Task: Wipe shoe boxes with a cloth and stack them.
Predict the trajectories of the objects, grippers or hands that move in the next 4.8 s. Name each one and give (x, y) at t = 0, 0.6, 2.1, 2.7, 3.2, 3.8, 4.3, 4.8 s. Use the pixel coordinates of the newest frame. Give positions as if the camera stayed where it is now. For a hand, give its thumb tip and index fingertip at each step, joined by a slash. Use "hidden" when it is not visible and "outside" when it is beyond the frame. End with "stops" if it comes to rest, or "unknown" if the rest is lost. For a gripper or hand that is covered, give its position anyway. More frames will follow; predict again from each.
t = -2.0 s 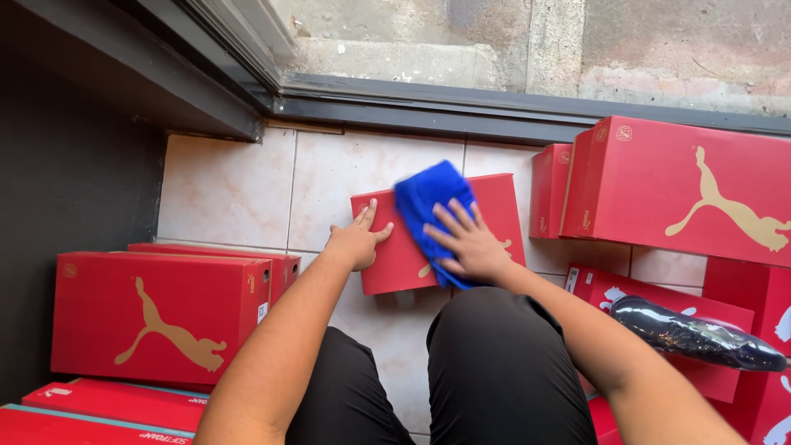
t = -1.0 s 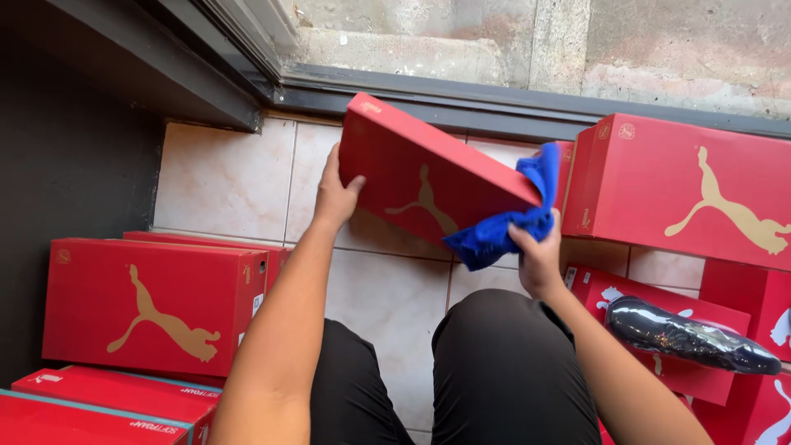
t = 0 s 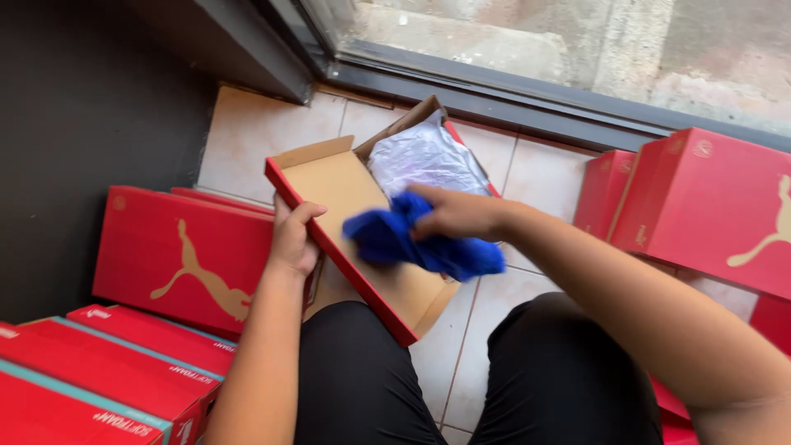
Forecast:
blue cloth: (418, 241) (395, 254) (340, 229) (342, 213) (419, 265) (564, 208) (540, 241) (521, 222)
red shoe box with gold puma logo: (393, 216) (395, 213) (391, 224) (387, 226) (377, 234) (437, 189) (429, 187) (385, 169)
left hand: (324, 213)/(295, 182) (308, 200)/(295, 186) (282, 185)/(294, 185) (288, 182)/(298, 185) (291, 182)/(295, 187) (419, 125)/(390, 119) (424, 189)/(403, 215) (378, 178)/(374, 203)
right hand: (412, 234)/(394, 209) (370, 262)/(373, 244) (357, 258)/(317, 219) (343, 229)/(330, 194) (408, 240)/(417, 216) (490, 178)/(520, 195) (495, 224)/(500, 195) (467, 224)/(458, 193)

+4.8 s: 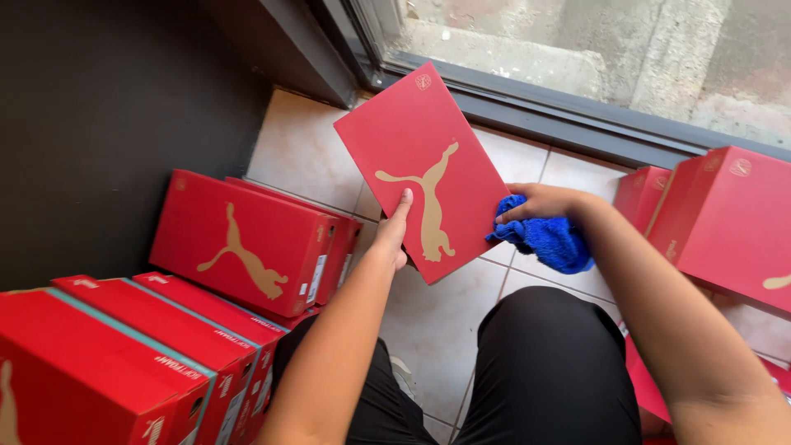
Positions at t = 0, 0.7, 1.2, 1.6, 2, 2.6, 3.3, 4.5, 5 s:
blue cloth: (546, 237) (326, 211) (300, 229) (316, 224) (296, 217) (448, 195) (766, 287) (735, 260) (753, 241)
red shoe box with gold puma logo: (423, 173) (138, 259) (138, 295) (141, 292) (126, 287) (108, 283) hidden hidden hidden
left hand: (413, 183)/(406, 207) (180, 275)/(221, 281) (228, 297)/(197, 322) (235, 300)/(198, 302) (274, 278)/(230, 258) (410, 177)/(404, 127) (672, 280)/(692, 238) (658, 270)/(671, 228) (657, 269)/(673, 226)
right hand: (493, 233)/(487, 205) (274, 238)/(284, 212) (247, 243)/(262, 223) (262, 232)/(278, 208) (230, 207)/(247, 187) (406, 141)/(408, 100) (700, 273)/(757, 248) (673, 259)/(712, 225) (691, 228)/(741, 197)

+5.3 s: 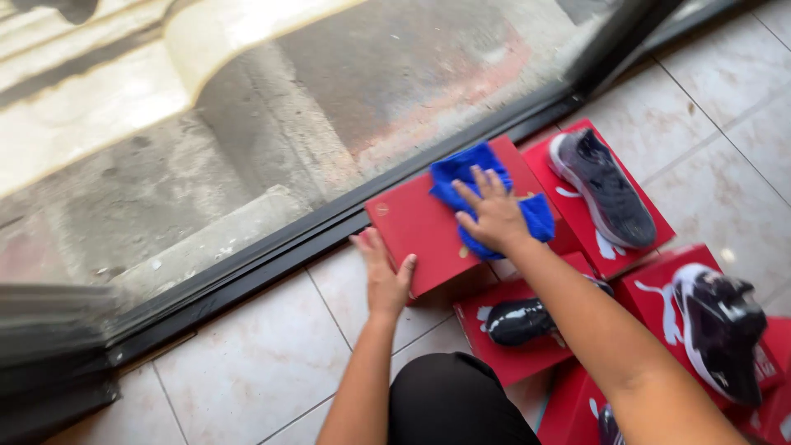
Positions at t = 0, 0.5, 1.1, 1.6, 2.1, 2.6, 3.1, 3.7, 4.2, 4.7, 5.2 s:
blue cloth: (488, 195) (476, 211) (526, 182) (527, 217) (541, 229) (518, 243) (445, 296) (529, 247) (516, 222) (517, 220) (515, 258)
red shoe box with gold puma logo: (457, 216) (464, 214) (456, 212) (454, 212) (463, 216) (460, 214) (455, 212) (432, 237) (430, 240) (428, 237) (419, 247)
left hand: (412, 257)/(368, 228) (408, 258)/(382, 232) (404, 258)/(377, 232) (402, 259)/(395, 231) (406, 267)/(398, 239) (406, 269)/(397, 241) (405, 265)/(396, 237) (385, 256)/(342, 250) (377, 259)/(337, 248) (376, 257)/(337, 245) (368, 259)/(333, 243)
right hand: (461, 217)/(455, 185) (459, 240)/(445, 210) (507, 201)/(512, 168) (507, 228)/(538, 226) (565, 214)/(547, 222) (543, 220)/(527, 231) (475, 257)/(465, 258) (523, 232)/(519, 227) (512, 215)/(503, 205) (505, 205)/(496, 204) (495, 237)/(492, 231)

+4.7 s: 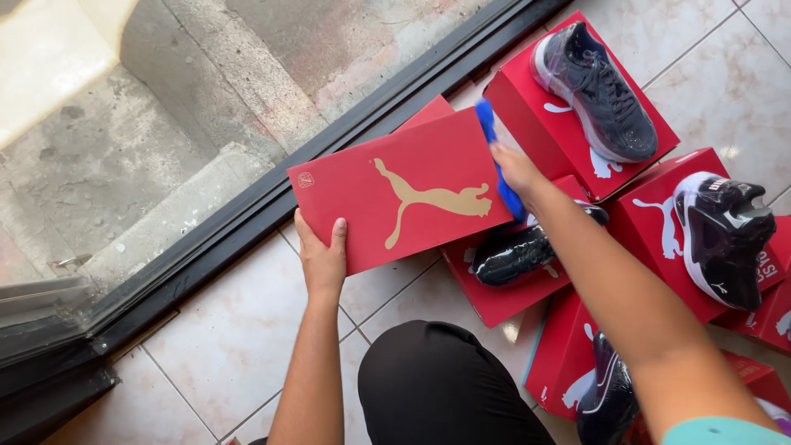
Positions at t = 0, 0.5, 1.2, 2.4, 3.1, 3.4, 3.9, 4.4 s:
blue cloth: (498, 163) (499, 205) (479, 254) (487, 294) (451, 172) (457, 186) (489, 247) (401, 251)
red shoe box with gold puma logo: (399, 192) (392, 202) (380, 222) (394, 219) (392, 220) (395, 225) (403, 214) (384, 229)
left hand: (342, 219)/(300, 209) (333, 222)/(296, 207) (302, 256)/(256, 264) (354, 231)/(318, 208) (372, 237)/(328, 211) (373, 236)/(331, 208) (379, 224)/(336, 197) (264, 234)/(306, 196)
right hand: (483, 148)/(474, 147) (475, 184)/(475, 176) (460, 230)/(465, 226) (502, 278)/(497, 261) (448, 178)/(433, 171) (452, 196)/(444, 184) (484, 247)/(479, 226) (413, 290)/(399, 250)

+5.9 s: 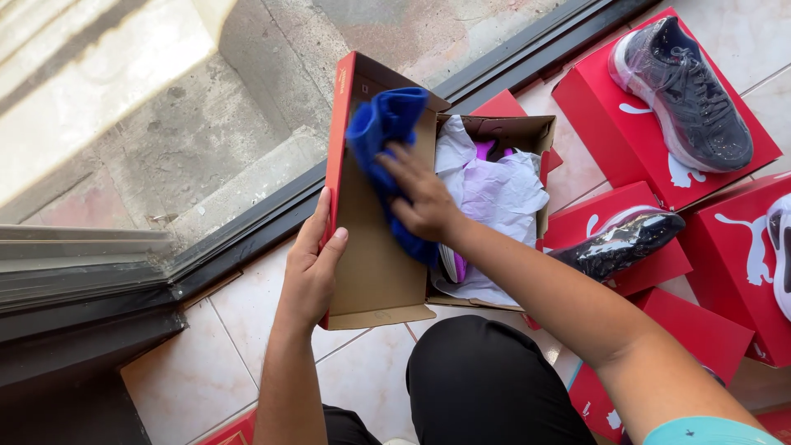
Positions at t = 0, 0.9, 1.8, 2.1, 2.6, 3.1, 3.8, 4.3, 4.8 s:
blue cloth: (389, 155) (371, 200) (373, 193) (516, 233) (565, 238) (551, 166) (463, 189) (503, 211) (546, 220)
red shoe box with gold puma logo: (445, 204) (438, 199) (441, 199) (465, 196) (493, 197) (486, 197) (484, 195) (481, 196) (473, 198)
left hand: (345, 234)/(330, 191) (349, 234)/(329, 188) (358, 232)/(332, 185) (424, 269)/(393, 192) (512, 246)/(520, 203) (455, 223)/(422, 198) (430, 221)/(420, 203) (429, 219)/(418, 199) (441, 225)/(422, 196)
right hand: (398, 201)/(380, 159) (371, 262)/(363, 218) (365, 254)/(365, 233) (539, 246)/(535, 206) (565, 231)/(575, 209) (529, 212)/(541, 186) (454, 231)/(440, 199) (498, 253)/(507, 215) (517, 232)/(527, 222)

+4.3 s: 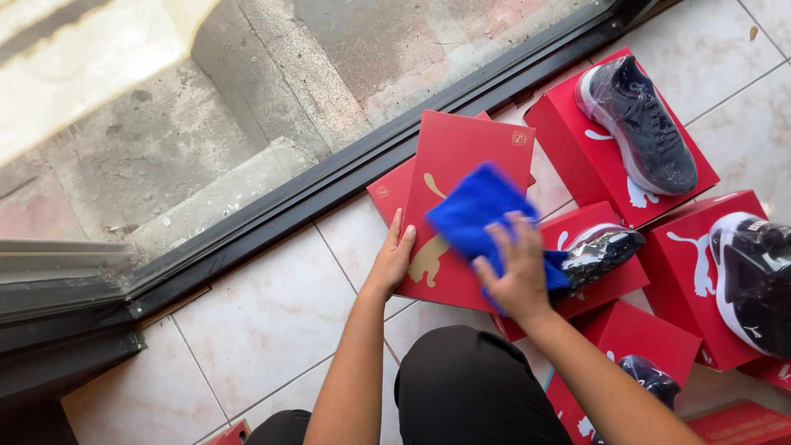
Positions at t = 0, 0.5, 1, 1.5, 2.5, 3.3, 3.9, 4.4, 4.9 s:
blue cloth: (484, 222) (521, 232) (535, 230) (518, 231) outside outside outside outside (429, 438)
red shoe box with gold puma logo: (465, 208) (460, 208) (470, 197) (448, 208) outside outside outside outside outside
left hand: (413, 229)/(400, 210) (425, 236)/(404, 206) (418, 240)/(396, 203) (388, 298)/(354, 257) outside outside outside outside outside/(402, 436)
right hand: (479, 263)/(488, 226) (495, 243)/(502, 234) (504, 240)/(501, 233) (491, 266)/(491, 241) outside outside outside outside outside/(436, 444)

